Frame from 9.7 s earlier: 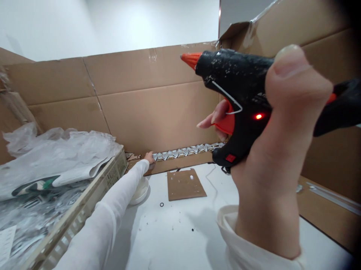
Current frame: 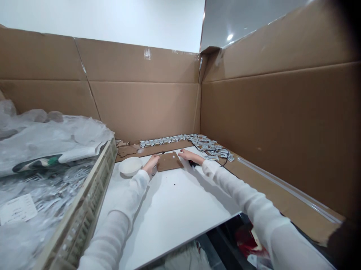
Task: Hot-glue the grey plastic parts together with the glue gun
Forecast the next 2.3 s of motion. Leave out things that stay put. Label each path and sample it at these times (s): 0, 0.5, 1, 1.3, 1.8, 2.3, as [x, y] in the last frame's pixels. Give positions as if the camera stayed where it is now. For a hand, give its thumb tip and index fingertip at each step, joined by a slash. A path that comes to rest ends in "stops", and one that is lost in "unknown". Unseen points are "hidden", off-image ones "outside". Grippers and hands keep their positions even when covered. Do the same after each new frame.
square cardboard piece: [169, 161] [163, 160] [168, 163] [157, 191] [155, 187] [162, 165]
white bowl: [130, 167] [130, 167] [132, 169] [133, 168] [133, 162] [140, 222]
right hand: [178, 155]/[179, 153] [166, 153]/[165, 152] [165, 157]/[165, 152] [156, 171]/[157, 165] [154, 170]/[155, 167] [163, 157]/[164, 156]

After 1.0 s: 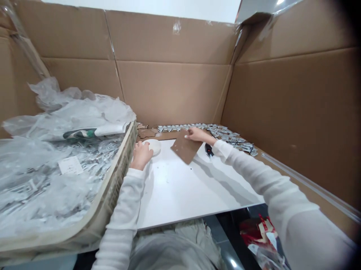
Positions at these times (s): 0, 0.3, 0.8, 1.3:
square cardboard piece: [186, 146] [175, 170] [174, 165] [180, 148]
white bowl: [151, 148] [151, 148] [152, 142] [161, 191]
left hand: [151, 150]/[150, 146] [156, 153]/[148, 140] [160, 144]/[149, 132] [174, 207]/[165, 169]
right hand: [183, 141]/[184, 136] [175, 152]/[175, 147] [173, 151]/[174, 149] [181, 141]/[182, 140]

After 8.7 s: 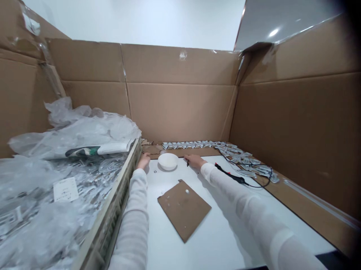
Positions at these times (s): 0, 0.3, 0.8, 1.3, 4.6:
right hand: [186, 163]/[186, 160] [186, 166]/[186, 163] [188, 166]/[187, 163] [191, 162]/[192, 160] [161, 143]/[155, 152]

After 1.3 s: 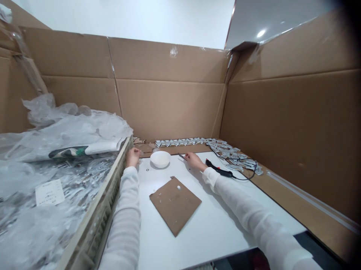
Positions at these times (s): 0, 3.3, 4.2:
thin dark tweezers: [184, 158] hidden [206, 151]
stack of translucent white plastic pieces: hidden [141, 122] [191, 127]
left hand: [140, 152]/[141, 153] [141, 112]/[158, 111] [187, 114]/[199, 128]
right hand: [183, 159]/[184, 157] [150, 141]/[144, 150] [204, 130]/[191, 129]

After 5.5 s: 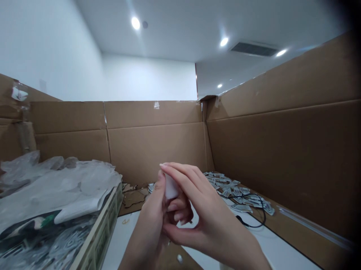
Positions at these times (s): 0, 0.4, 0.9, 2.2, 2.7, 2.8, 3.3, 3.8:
stack of translucent white plastic pieces: [170, 187] [172, 186] [181, 186] [192, 186] [188, 187] [189, 187] [199, 203] [180, 179]
left hand: [167, 168]/[176, 201] [168, 168]/[183, 197] [183, 179]/[198, 199] unknown
right hand: [168, 219]/[161, 168] [170, 200]/[168, 170] [180, 196]/[177, 170] [190, 194]/[189, 170] [196, 195]/[195, 173] [194, 195]/[198, 169] [185, 200]/[194, 193] [184, 178]/[180, 166]

